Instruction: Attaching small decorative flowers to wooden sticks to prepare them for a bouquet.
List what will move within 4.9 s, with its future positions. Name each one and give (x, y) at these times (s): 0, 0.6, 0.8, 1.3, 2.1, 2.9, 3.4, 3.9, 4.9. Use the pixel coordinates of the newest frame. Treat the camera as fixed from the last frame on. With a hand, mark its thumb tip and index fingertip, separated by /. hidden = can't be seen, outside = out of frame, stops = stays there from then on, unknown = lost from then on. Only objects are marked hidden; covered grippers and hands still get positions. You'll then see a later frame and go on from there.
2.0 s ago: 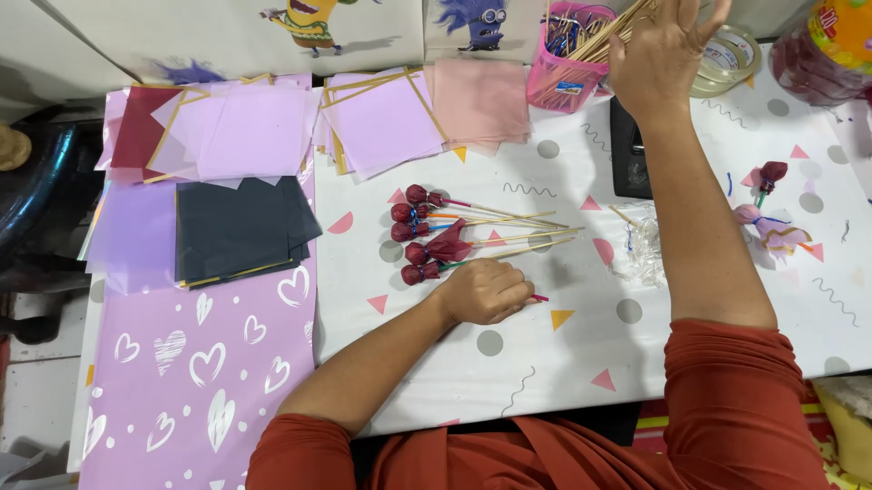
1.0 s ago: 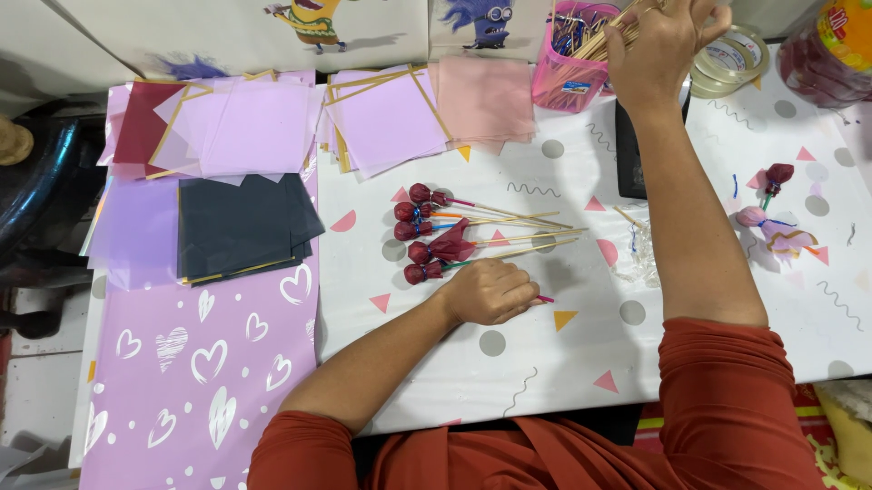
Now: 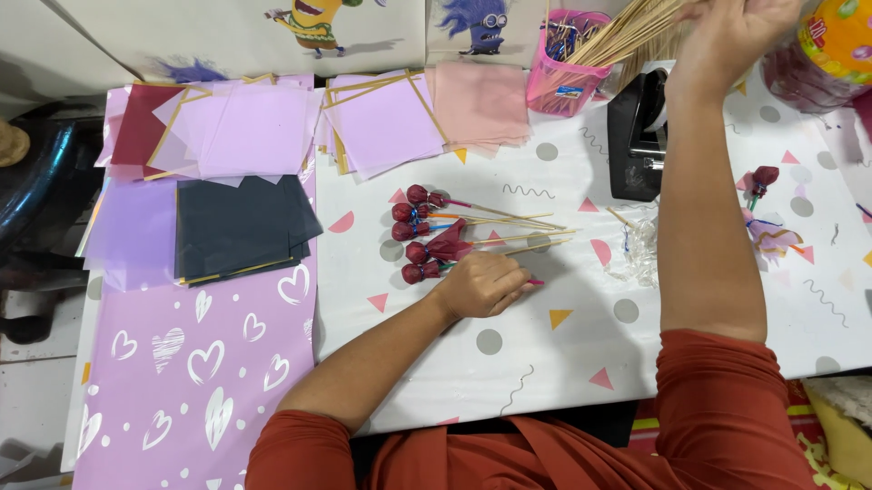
maroon wrapped lollipop flower with pink stem: (531, 282) (514, 243) (514, 243) (515, 243) (514, 241) (519, 249) (520, 256) (512, 241) (513, 254)
wooden skewer: (668, 18) (598, 195) (599, 209) (594, 211) (596, 228) (573, 247) (568, 255) (580, 201) (579, 197)
left hand: (530, 287)/(522, 282) (514, 250)/(512, 245) (514, 249)/(510, 245) (513, 248)/(510, 244) (511, 242)/(511, 241) (505, 250)/(515, 249) (508, 257)/(515, 252) (512, 243)/(514, 242) (523, 249)/(530, 262)
right hand: outside (559, 217)/(544, 218) (553, 227)/(539, 222) (543, 228)/(533, 228) (552, 225)/(550, 231) (550, 239)/(547, 246) (545, 248)/(543, 253) (680, 157)/(689, 148) (683, 158)/(680, 165)

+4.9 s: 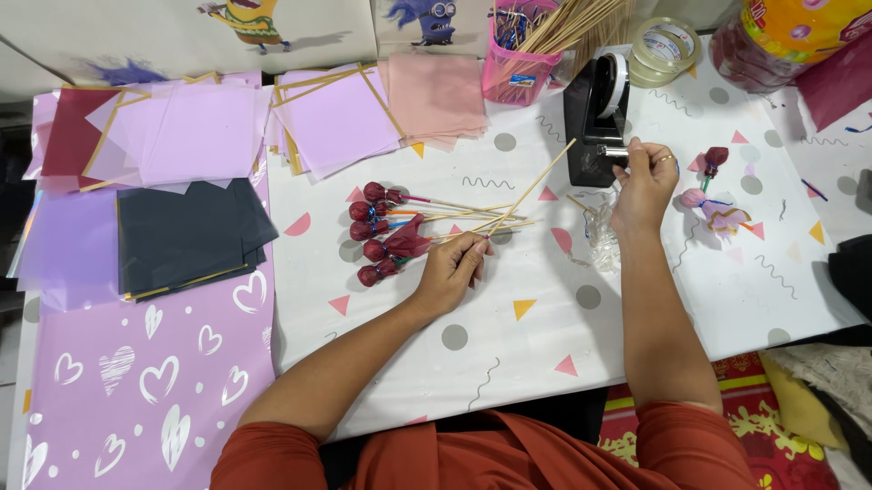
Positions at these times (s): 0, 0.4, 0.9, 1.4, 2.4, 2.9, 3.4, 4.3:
maroon wrapped lollipop flower with pink stem: (471, 248) (472, 250) (468, 250) (464, 255) (457, 248) (457, 248) (459, 256) (466, 271)
wooden skewer: (533, 186) (533, 187) (529, 187) (538, 187) (523, 173) (523, 174) (534, 180) (572, 224)
piece of clear tape: (620, 159) (619, 164) (612, 169) (595, 187) (485, 230) (485, 231) (489, 233) hidden
left hand: (481, 242)/(489, 254) (481, 242)/(490, 255) (477, 240)/(490, 248) (480, 244)/(486, 240) (473, 238)/(473, 219) (475, 235)/(480, 222) (482, 246)/(484, 237) (499, 262)/(493, 262)
right hand: (634, 143)/(631, 149) (628, 165)/(629, 168) (623, 177)/(627, 181) (602, 176)/(602, 187) (494, 227)/(500, 234) (495, 225)/(501, 231) (488, 221)/(488, 222) (488, 250)/(498, 184)

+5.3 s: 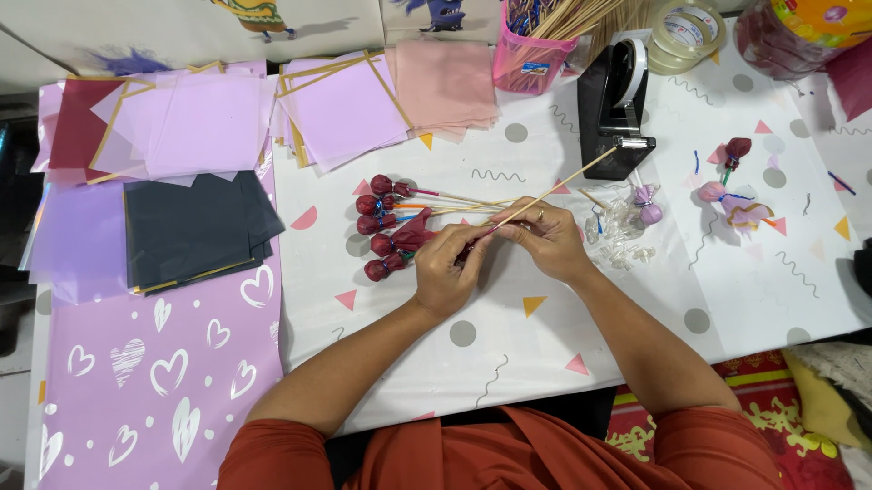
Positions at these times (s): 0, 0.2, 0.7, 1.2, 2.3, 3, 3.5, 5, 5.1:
maroon wrapped lollipop flower with pink stem: (467, 249) (466, 250) (470, 249) (475, 253) (478, 247) (483, 251) (483, 247) (488, 245) (486, 241)
wooden skewer: (553, 188) (558, 182) (552, 178) (556, 180) (567, 176) (576, 175) (572, 165) (582, 166) (566, 148)
left hand: (487, 233)/(490, 231) (493, 238)/(494, 237) (495, 241)/(491, 239) (493, 238)/(502, 244) (497, 247)/(499, 231) (510, 254)/(501, 226) (496, 246)/(501, 241) (500, 247)/(505, 228) (493, 243)/(499, 227)
right hand: (499, 229)/(493, 218) (501, 228)/(494, 217) (502, 227)/(500, 223) (502, 230)/(498, 230) (510, 219)/(513, 223) (514, 218)/(520, 223) (535, 208)/(509, 208) (523, 208)/(531, 222) (554, 195)/(525, 201)

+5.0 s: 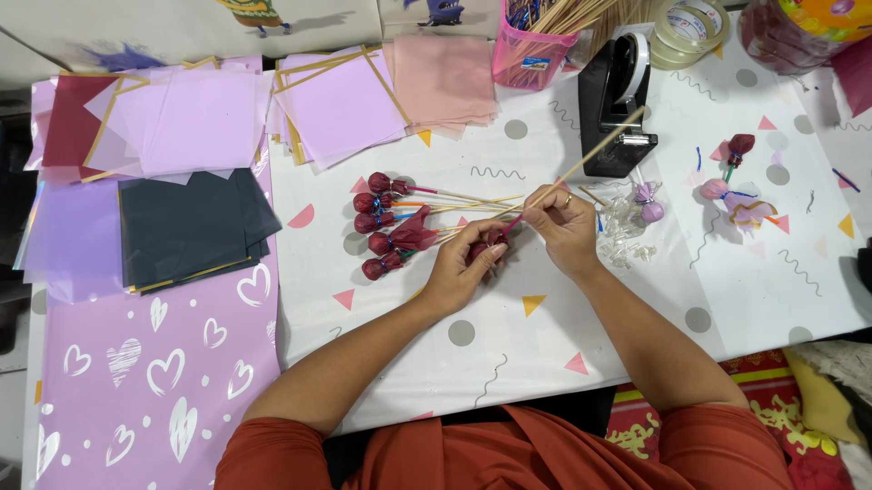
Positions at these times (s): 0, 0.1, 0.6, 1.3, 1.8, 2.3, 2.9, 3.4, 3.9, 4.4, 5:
maroon wrapped lollipop flower with pink stem: (488, 242) (486, 238) (487, 243) (488, 240) (484, 235) (482, 229) (477, 226) (467, 215) (458, 204) (402, 203) (397, 210)
wooden skewer: (583, 162) (568, 144) (587, 164) (589, 164) (594, 168) (587, 158) (591, 169) (585, 196) (571, 200) (498, 205) (492, 209)
left hand: (500, 245)/(505, 226) (493, 241)/(499, 225) (504, 249)/(498, 212) (501, 248)/(495, 214) (488, 233)/(496, 216) (482, 229)/(489, 216) (465, 218)/(488, 213) (480, 228)/(470, 193) (472, 224)/(482, 226) (516, 266)/(515, 268) (514, 266)/(515, 269)
right hand: (523, 206)/(532, 219) (555, 192)/(526, 198) (523, 206)/(525, 211) (528, 201)/(529, 208) (527, 201)/(523, 204) (550, 192)/(560, 194) (523, 202)/(521, 198) (527, 202)/(526, 202) (539, 194)/(543, 194) (499, 207)/(492, 207) (494, 212)/(484, 213)

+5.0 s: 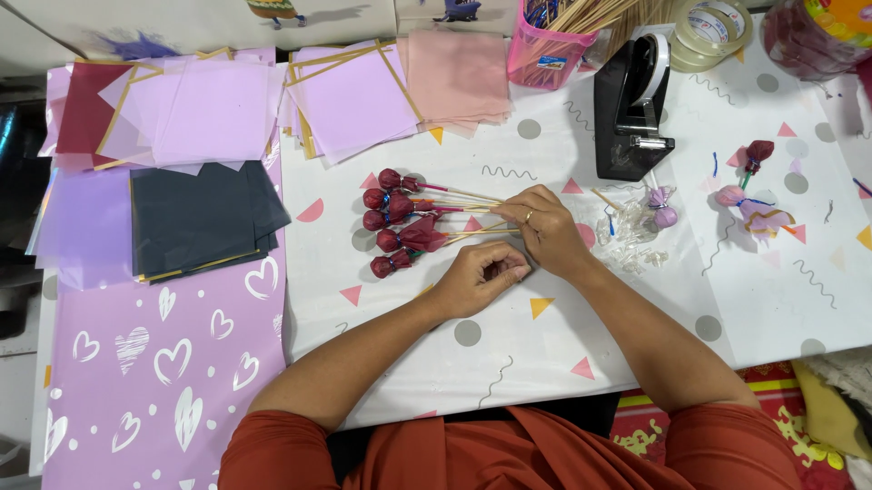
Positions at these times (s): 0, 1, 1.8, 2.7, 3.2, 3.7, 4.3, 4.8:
small purple wrapped lollipop: (664, 212) (664, 212) (664, 212) (664, 212) (673, 205) (714, 173) (693, 172) (693, 172)
pink-lilac wrapped lollipop flower with gold-edged frill: (747, 206) (747, 206) (747, 206) (721, 174) (727, 179) (726, 172) (725, 165) (749, 137)
right hand: (505, 212)/(495, 213) (514, 206)/(510, 193) (713, 193)/(741, 180) (697, 175)/(727, 150) (654, 223)/(675, 214) (696, 195)/(712, 185) (737, 181)/(724, 167) (740, 144)/(763, 150)

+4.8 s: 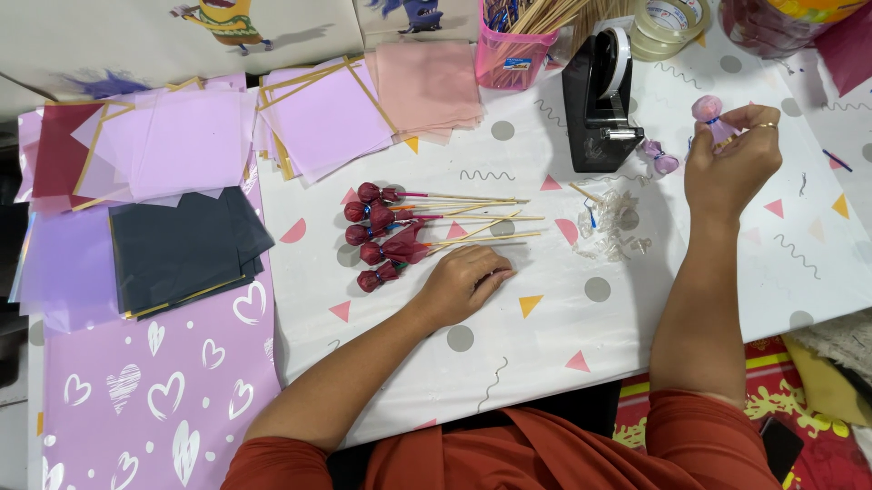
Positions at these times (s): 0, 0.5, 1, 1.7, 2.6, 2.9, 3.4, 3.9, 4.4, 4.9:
pink-lilac wrapped lollipop flower with gold-edged frill: (714, 121) (479, 238) (468, 247) (454, 254) (468, 259) (474, 262) (478, 264) (475, 262) (444, 251) (443, 247)
wooden skewer: hidden hidden hidden hidden hidden hidden (551, 14) outside (514, 216) (488, 202)
left hand: (508, 273)/(507, 272) (480, 248)/(472, 207) (483, 257)/(472, 224) (467, 254)/(465, 232) (483, 261)/(478, 259) (490, 268)/(482, 256) (495, 272)/(486, 257) (493, 268)/(483, 258) (452, 260)/(456, 240) (437, 257)/(432, 230)
right hand: (706, 128)/(728, 132) (481, 246)/(497, 226) (475, 258)/(470, 244) (470, 264)/(491, 252) (620, 119)/(621, 117) (571, 40)/(580, 37) (551, 5)/(559, 38) outside (518, 170)/(539, 133) (496, 205)/(482, 219)

